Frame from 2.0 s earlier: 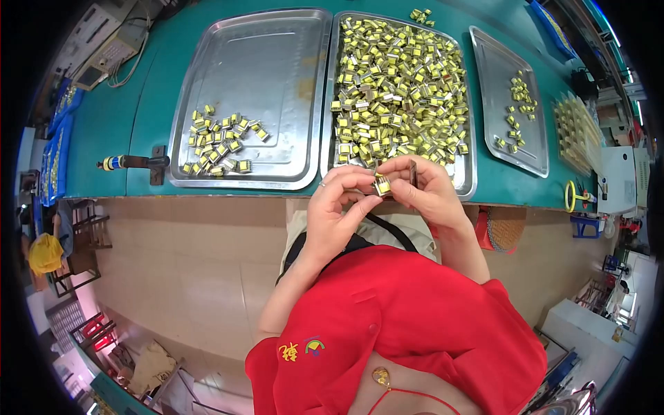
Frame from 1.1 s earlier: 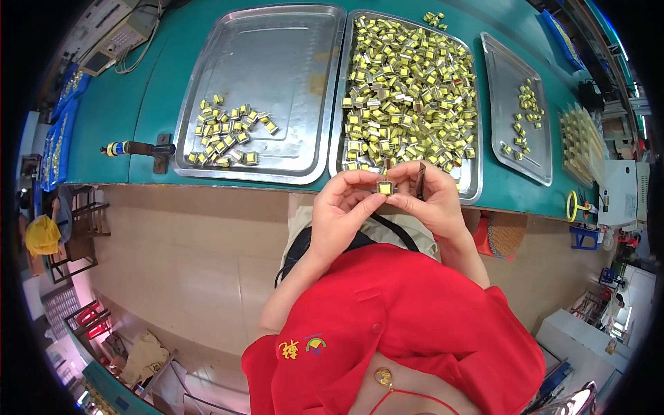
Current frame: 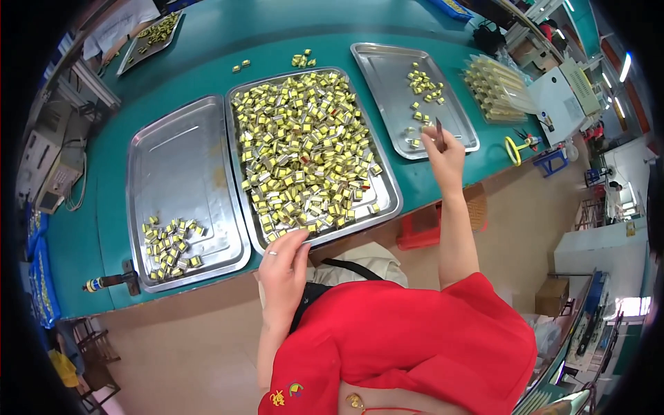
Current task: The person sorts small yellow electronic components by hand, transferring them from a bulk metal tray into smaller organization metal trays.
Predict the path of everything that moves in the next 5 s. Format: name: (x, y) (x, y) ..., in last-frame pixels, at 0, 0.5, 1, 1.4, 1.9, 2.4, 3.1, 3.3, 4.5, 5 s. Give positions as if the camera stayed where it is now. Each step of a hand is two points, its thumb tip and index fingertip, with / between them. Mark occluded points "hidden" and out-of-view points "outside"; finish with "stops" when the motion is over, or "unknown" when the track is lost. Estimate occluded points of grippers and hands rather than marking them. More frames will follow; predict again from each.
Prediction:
dark metal tweezers: (440, 135) (396, 174) (327, 234) (330, 238) (331, 237) (324, 248) (322, 248) (322, 249) hidden hidden
small yellow electronic component: (425, 129) (410, 125) stops
small yellow electronic component: hidden (379, 169) (309, 234) (310, 236) (313, 233) (304, 240) (304, 242) (305, 244) (302, 246) (299, 246)
left hand: (305, 246)/(304, 235) (302, 243)/(300, 231) (273, 264)/(253, 242) unknown
right hand: (419, 139)/(422, 130) (381, 175)/(383, 161) (313, 226)/(304, 239) (314, 225)/(306, 231) (326, 221)/(306, 227) (311, 225)/(311, 246) (310, 230)/(303, 241) (312, 232)/(303, 241) (328, 233)/(315, 223) (317, 252)/(309, 231)

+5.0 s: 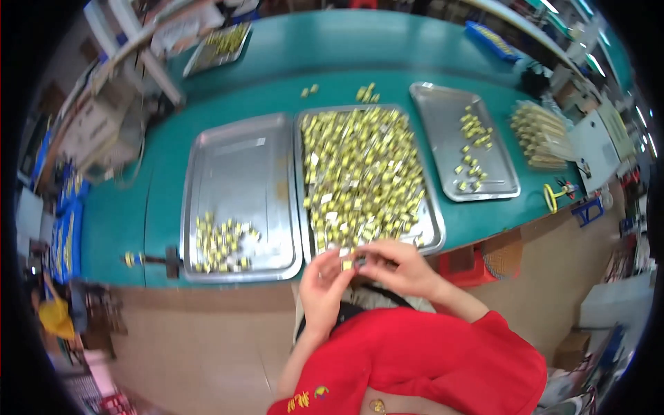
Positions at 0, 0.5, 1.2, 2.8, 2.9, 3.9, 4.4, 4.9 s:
small yellow electronic component: (349, 265) (361, 264) (361, 269) (463, 185) (462, 184) hidden hidden hidden
small yellow electronic component: (419, 242) (419, 242) (419, 242) (419, 242) (419, 242) (420, 240) (378, 280) (354, 274)
left hand: (349, 272)/(335, 249) (357, 275)/(352, 256) (359, 280)/(352, 260) (302, 304)/(298, 295) (302, 303)/(298, 294) (319, 301)/(318, 290) (354, 288)/(355, 269) (350, 280)/(346, 262)
right hand: (364, 272)/(360, 252) (372, 272)/(367, 256) (369, 276)/(362, 258) (460, 205)/(456, 196) (462, 201)/(457, 191) (423, 243)/(423, 231) (388, 277)/(377, 270) (367, 279)/(361, 260)

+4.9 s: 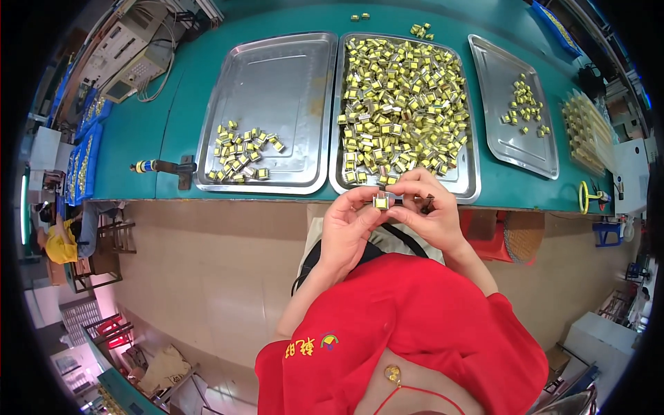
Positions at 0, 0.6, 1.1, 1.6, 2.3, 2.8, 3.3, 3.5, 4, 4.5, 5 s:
dark metal tweezers: (427, 204) (423, 203) (422, 200) (419, 197) (410, 208) hidden hidden hidden (166, 243) (134, 287) (133, 278)
small yellow electronic component: (381, 202) (379, 202) (376, 200) (375, 198) (376, 202) (371, 203) (334, 233) (313, 244) (279, 256) (281, 260) (280, 261)
small yellow electronic component: hidden hidden hidden hidden hidden hidden (79, 324) (79, 324) (79, 324) (79, 324) (119, 333)
left hand: (374, 210)/(374, 190) (375, 212)/(371, 191) (370, 207)/(368, 187) (370, 208)/(367, 187) (363, 202)/(372, 185) (363, 200)/(375, 189) (336, 232)/(342, 217) (314, 237)/(321, 221) (273, 255)/(278, 239) (276, 260)/(279, 244) (273, 259)/(281, 245)
right hand: (392, 213)/(391, 190) (391, 211)/(388, 193) (388, 210)/(386, 192) (387, 208)/(383, 191) (379, 213)/(374, 191) (381, 207)/(378, 187) (348, 228)/(345, 224) (321, 237)/(317, 234) (168, 268)/(140, 254) (144, 300)/(114, 301) (144, 295)/(123, 296)

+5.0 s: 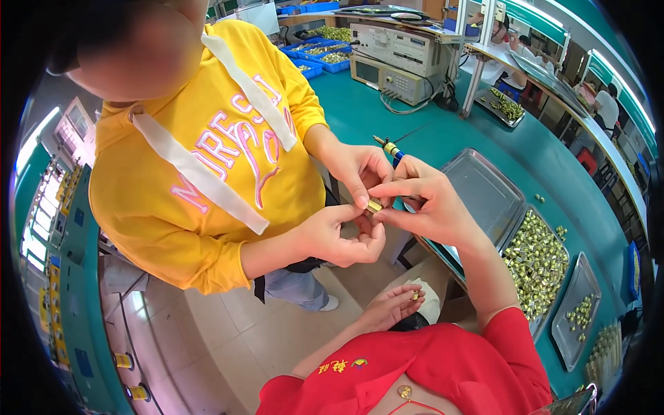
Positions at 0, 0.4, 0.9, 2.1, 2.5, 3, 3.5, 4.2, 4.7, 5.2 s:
dark metal tweezers: (415, 202) (455, 229) (466, 254) (472, 258) (473, 258) (472, 254) (465, 257) (464, 262) (472, 254) (470, 255)
small yellow electronic component: (416, 296) hidden hidden hidden (425, 263) (421, 265) (417, 266) hidden hidden hidden
small yellow electronic component: (373, 206) (420, 229) (447, 244) (454, 236) (454, 237) stops
left hand: (408, 291)/(417, 288) (401, 261)/(409, 262) (424, 246)/(433, 249) (441, 254)/(445, 254) (443, 257)/(445, 251) (440, 256)/(442, 250) (436, 259)/(435, 252) (439, 259)/(440, 261) (435, 256)/(441, 253) (437, 260)/(440, 253)
right hand: (386, 216)/(376, 195) (417, 244)/(416, 223) (435, 262)/(438, 243) (444, 257)/(448, 240) (443, 257)/(447, 240) (441, 256)/(444, 239) (435, 258)/(439, 242) stops

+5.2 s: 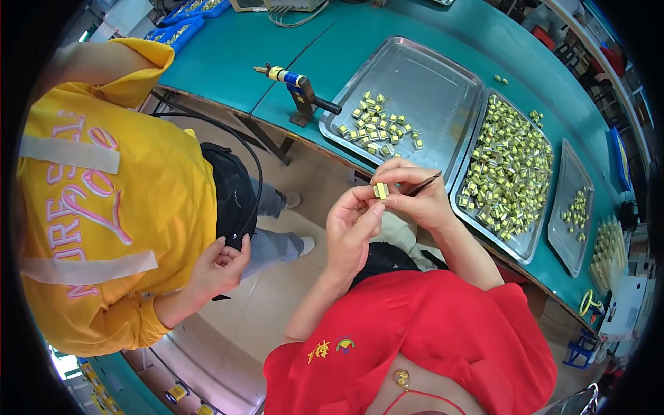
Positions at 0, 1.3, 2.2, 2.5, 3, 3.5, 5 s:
dark metal tweezers: (422, 186) (435, 198) (434, 198) (434, 195) (435, 188) (435, 194) (437, 180)
small yellow electronic component: (381, 190) (395, 202) (400, 202) (399, 206) (391, 190) (393, 194) (399, 192)
left hand: (376, 204)/(380, 192) (378, 195)/(400, 200) (379, 196)/(404, 203) (379, 195)/(401, 204) (380, 189)/(390, 187) (386, 195)/(391, 187) (385, 190)/(397, 188)
right hand: (381, 202)/(377, 181) (398, 218)/(389, 192) (403, 213)/(391, 192) (407, 214)/(392, 198) (401, 198)/(392, 182) (399, 203)/(396, 198) (397, 207)/(392, 183)

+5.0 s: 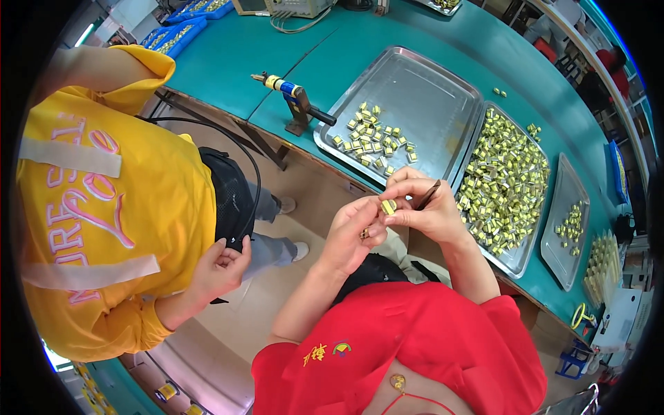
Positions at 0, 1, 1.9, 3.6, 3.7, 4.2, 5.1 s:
dark metal tweezers: (427, 196) (428, 213) (428, 221) (424, 203) (420, 204) (417, 210) (419, 218)
small yellow electronic component: (364, 233) hidden hidden (346, 216) hidden hidden hidden
small yellow electronic component: (389, 206) (392, 207) (392, 205) (390, 208) (388, 215) (386, 219) (384, 222)
left hand: (375, 205)/(388, 202) (388, 215)/(388, 212) (390, 210)/(391, 206) (389, 225)/(384, 195) (391, 236)/(392, 199) (390, 234)/(390, 209) (385, 229)/(382, 211)
right hand: (387, 221)/(382, 197) (388, 212)/(391, 196) (392, 210)/(391, 194) (396, 204)/(387, 201) (395, 206)/(388, 207) (395, 225)/(386, 220) (392, 230)/(383, 226)

